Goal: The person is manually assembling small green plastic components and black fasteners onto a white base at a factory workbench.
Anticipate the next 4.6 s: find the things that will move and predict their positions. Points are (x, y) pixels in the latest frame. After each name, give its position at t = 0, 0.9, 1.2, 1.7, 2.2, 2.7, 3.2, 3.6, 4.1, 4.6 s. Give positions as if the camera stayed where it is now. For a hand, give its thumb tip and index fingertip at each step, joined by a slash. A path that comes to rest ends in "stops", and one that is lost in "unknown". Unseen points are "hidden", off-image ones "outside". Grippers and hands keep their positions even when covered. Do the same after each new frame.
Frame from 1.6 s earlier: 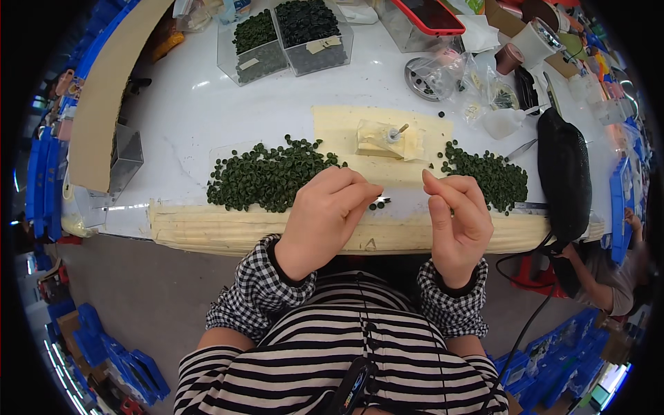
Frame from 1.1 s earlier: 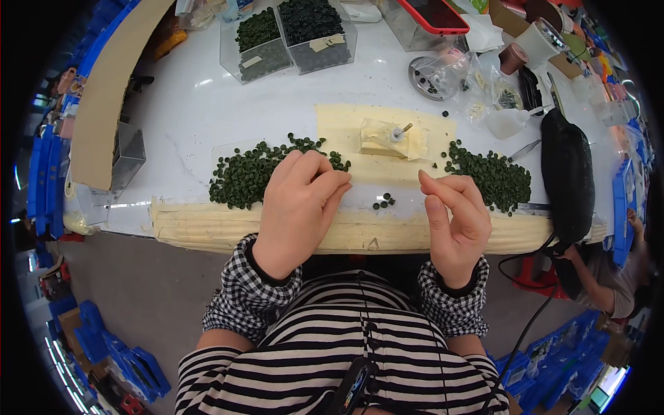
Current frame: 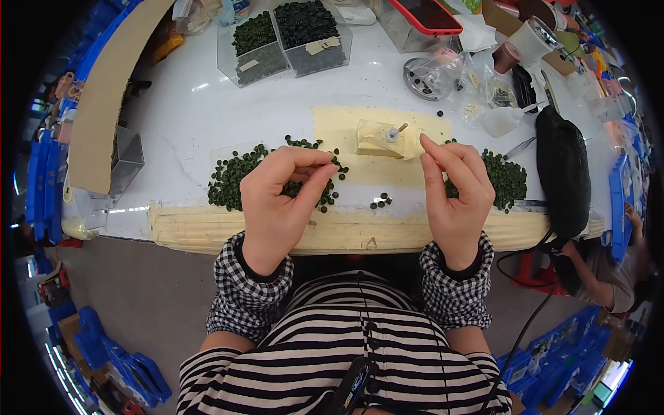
needle applicator with wooden handle: (400, 130) (407, 179) (395, 182) (414, 155) (400, 128) stops
small green plastic cap: hidden (368, 186) (368, 188) (363, 186) (352, 182) (350, 179) (354, 179) (356, 181) (359, 183) (372, 190)
left hand: (326, 169)/(327, 155) (350, 185)/(368, 172) (353, 189)/(368, 173) (347, 188)/(361, 174) (337, 185)/(350, 169) (335, 184)/(345, 168) (342, 186)/(352, 167) unknown
right hand: (425, 160)/(426, 140) (416, 168)/(420, 160) (408, 168)/(406, 164) (434, 143)/(432, 142) (431, 133)/(437, 119) (458, 142)/(462, 140) (458, 144)/(461, 141) (465, 138)/(469, 137) (455, 144)/(459, 142) (393, 197)/(397, 190)

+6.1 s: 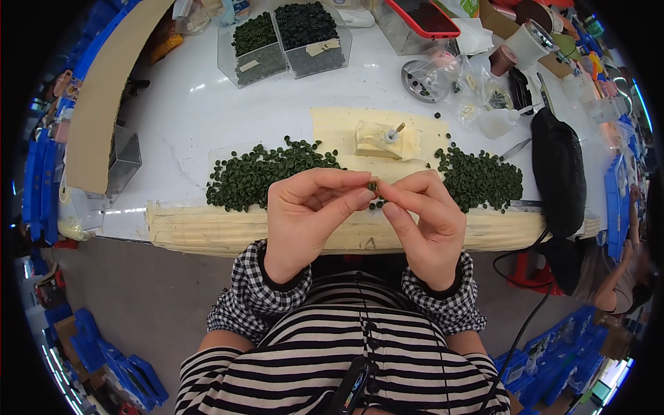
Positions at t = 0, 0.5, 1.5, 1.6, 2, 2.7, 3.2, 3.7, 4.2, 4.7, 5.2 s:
small green plastic cap: (370, 187) (372, 190) (371, 201) (371, 202) (370, 200) (371, 199) (374, 197) (375, 197) (362, 199) hidden hidden
small green plastic disc: (373, 187) (374, 190) (375, 201) (375, 202) (373, 200) (374, 199) (376, 197) (377, 197) (363, 199) hidden hidden
left hand: (361, 197)/(364, 175) (361, 201)/(366, 185) (358, 208)/(368, 193) (358, 209)/(368, 194) (358, 208)/(367, 194) (356, 207)/(366, 195) (362, 206)/(367, 188) (364, 207)/(370, 189) (352, 205)/(359, 196) (341, 179)/(345, 168) (327, 169)/(329, 163)
right hand: (383, 210)/(379, 186) (381, 213)/(377, 189) (377, 223)/(376, 200) (377, 223)/(376, 200) (375, 222)/(374, 201) (378, 221)/(375, 199) (382, 217)/(380, 195) (382, 216)/(381, 195) (412, 196)/(417, 174) (389, 209)/(392, 189) (427, 169)/(428, 157)

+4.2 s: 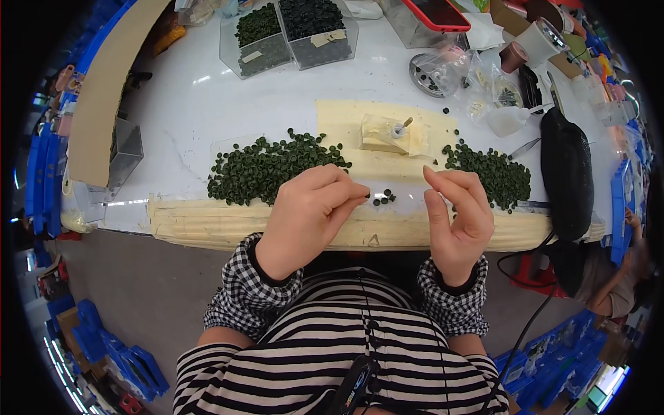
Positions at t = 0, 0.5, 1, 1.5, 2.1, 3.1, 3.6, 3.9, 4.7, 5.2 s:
needle applicator with wooden handle: (406, 123) (406, 123) (406, 123) (405, 125) (400, 171) (402, 121) stops
small green plastic cap: hidden hidden hidden (352, 168) (369, 182) (365, 181) (363, 178) (363, 178) (386, 185) (384, 182)
left hand: (357, 201)/(365, 192) (346, 174)/(351, 162) (331, 164)/(333, 157) (343, 171)/(353, 150) (358, 182)/(373, 164) (352, 184)/(366, 170) (352, 183)/(363, 166) (353, 183)/(362, 165) (373, 192)/(381, 174) (374, 193)/(379, 172)
right hand: (419, 194)/(425, 171) (395, 207)/(398, 186) (435, 166)/(436, 154) (422, 127)/(426, 117) (415, 160)/(414, 154) (415, 127)/(424, 113) (474, 140)/(478, 137) (462, 137)/(465, 134) (401, 189)/(406, 183) (397, 189)/(401, 183)

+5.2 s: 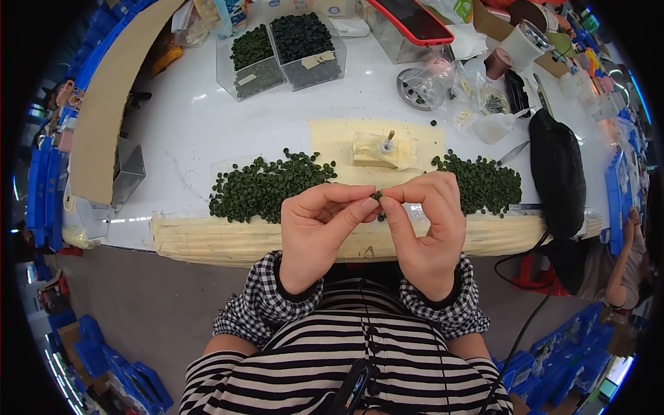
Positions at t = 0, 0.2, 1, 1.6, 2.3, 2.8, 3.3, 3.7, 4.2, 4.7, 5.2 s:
left hand: (366, 207)/(370, 187) (363, 205)/(372, 190) (361, 206)/(366, 189) (357, 206)/(362, 190) (360, 208)/(362, 195) (359, 214)/(364, 200) unknown
right hand: (387, 202)/(390, 196) (386, 205)/(387, 197) (380, 217)/(376, 193) (378, 222)/(372, 195) (374, 224)/(369, 202) (372, 228)/(369, 205) (372, 228)/(369, 205) (372, 229)/(368, 204) (373, 229)/(370, 206) (378, 226)/(375, 201) unknown

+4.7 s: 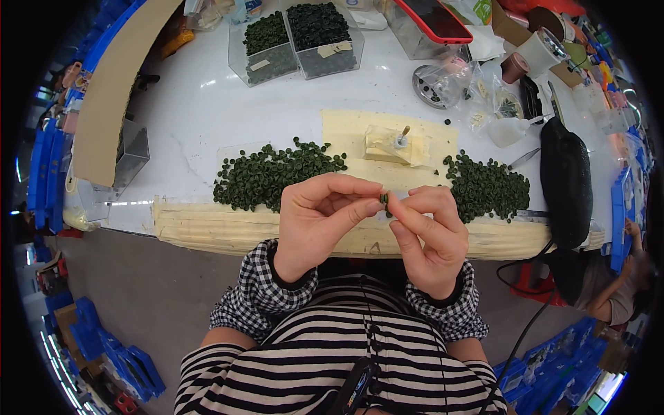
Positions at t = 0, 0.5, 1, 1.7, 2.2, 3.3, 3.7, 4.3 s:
needle applicator with wooden handle: (405, 133) (405, 133) (405, 133) (405, 133) (405, 133) (406, 182) (398, 187) (408, 136)
left hand: (373, 208)/(377, 189) (372, 210)/(379, 193) (372, 209)/(380, 193) (357, 181)/(363, 169) (342, 157)/(341, 155) (363, 206)/(368, 184) (365, 210)/(370, 187) (361, 207)/(363, 183)

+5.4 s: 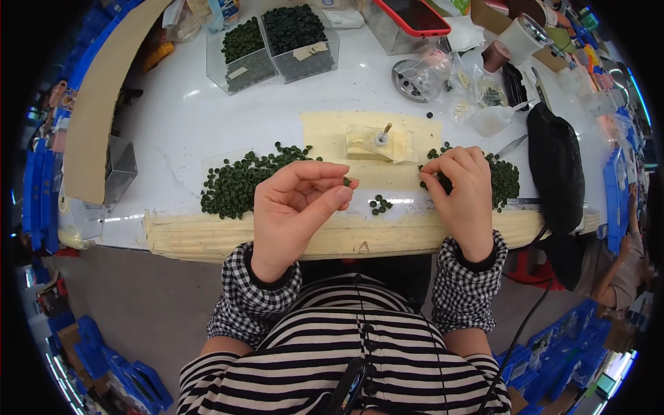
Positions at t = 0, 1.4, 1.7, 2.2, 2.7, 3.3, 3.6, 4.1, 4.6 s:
small green plastic cap: (347, 182) (373, 198) (371, 198) (369, 195) (363, 194) (365, 193) (363, 190) (366, 198) (366, 201)
small green plastic disc: hidden (379, 194) (377, 192) (374, 194) (366, 194) (368, 193) (367, 190) (369, 198) (369, 201)
left hand: (342, 191)/(342, 167) (363, 209)/(367, 192) (362, 210)/(366, 192) (360, 204)/(366, 189) (354, 205)/(361, 188) (355, 204)/(360, 180) (356, 203)/(355, 187) (355, 208)/(360, 195) (355, 211)/(361, 195)
right hand: (431, 176)/(436, 172) (382, 203)/(379, 190) (380, 203)/(377, 190) (377, 203)/(381, 192) (377, 213)/(369, 192) (379, 217)/(375, 188) (377, 219)/(370, 188) (374, 221)/(370, 194) (374, 227)/(370, 200)

